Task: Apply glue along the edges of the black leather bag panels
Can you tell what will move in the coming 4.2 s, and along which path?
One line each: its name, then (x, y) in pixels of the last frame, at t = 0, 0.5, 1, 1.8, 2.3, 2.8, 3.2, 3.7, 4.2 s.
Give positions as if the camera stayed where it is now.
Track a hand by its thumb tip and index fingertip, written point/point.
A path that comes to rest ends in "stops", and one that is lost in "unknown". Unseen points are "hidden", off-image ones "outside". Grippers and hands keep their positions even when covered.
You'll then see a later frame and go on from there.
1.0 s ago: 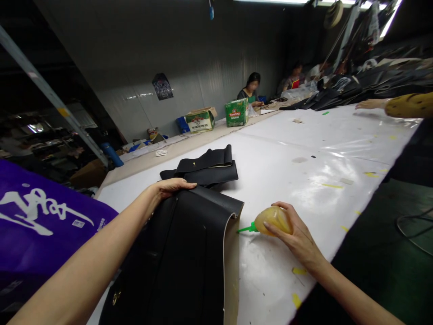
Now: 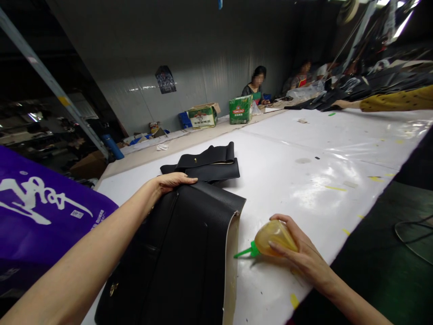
yellow glue bottle with green nozzle: (273, 239) (276, 249) (274, 267) (277, 246) (273, 223) (274, 217) (270, 224) (270, 238) (270, 236)
right hand: (270, 237)/(273, 219) (275, 253)/(277, 231) (273, 259)/(272, 235) (276, 252)/(275, 229) (272, 224)/(275, 208) (271, 217)/(275, 203) (269, 222)/(270, 207) (268, 233)/(267, 216) (269, 232)/(269, 217)

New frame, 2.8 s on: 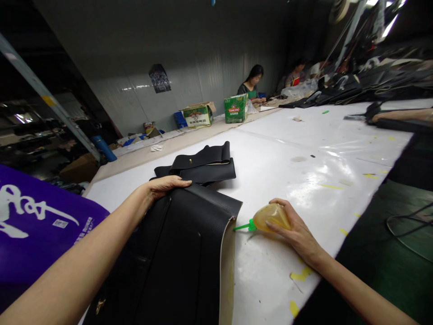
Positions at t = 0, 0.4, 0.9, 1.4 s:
yellow glue bottle with green nozzle: (271, 219) (267, 227) (267, 242) (267, 240)
right hand: (268, 220)/(271, 205) (265, 225)/(267, 209) (265, 238)/(263, 218) (266, 237)/(265, 219)

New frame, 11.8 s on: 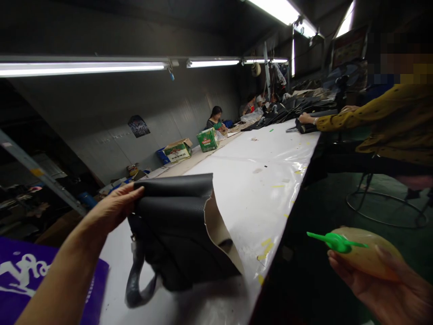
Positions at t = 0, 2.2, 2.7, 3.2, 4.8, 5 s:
black leather bag body with gold clasp: (179, 233) (159, 288) (180, 283) (185, 267) hidden (173, 266)
yellow glue bottle with green nozzle: (364, 254) hidden (301, 250) (260, 224) (316, 229) (305, 240)
left hand: (148, 192)/(153, 189) (131, 260)/(133, 248) (178, 238)/(183, 232) (172, 234)/(175, 228) unknown

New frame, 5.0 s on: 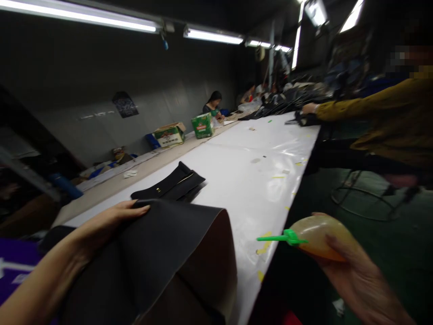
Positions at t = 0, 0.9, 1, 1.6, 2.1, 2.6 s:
black leather bag body with gold clasp: (159, 266) (179, 266) (179, 267) (179, 268) (180, 267) (181, 262)
yellow glue bottle with green nozzle: (322, 237) (273, 234) (271, 234) (270, 236) (266, 230) (264, 224)
left hand: (149, 212)/(154, 208) (176, 214)/(177, 211) (176, 215)/(176, 212) (172, 220)/(175, 214) stops
right hand: (325, 234)/(317, 218) (270, 233)/(274, 217) (267, 231)/(271, 217) (264, 228)/(268, 219) (261, 224)/(266, 216) (261, 221)/(264, 211)

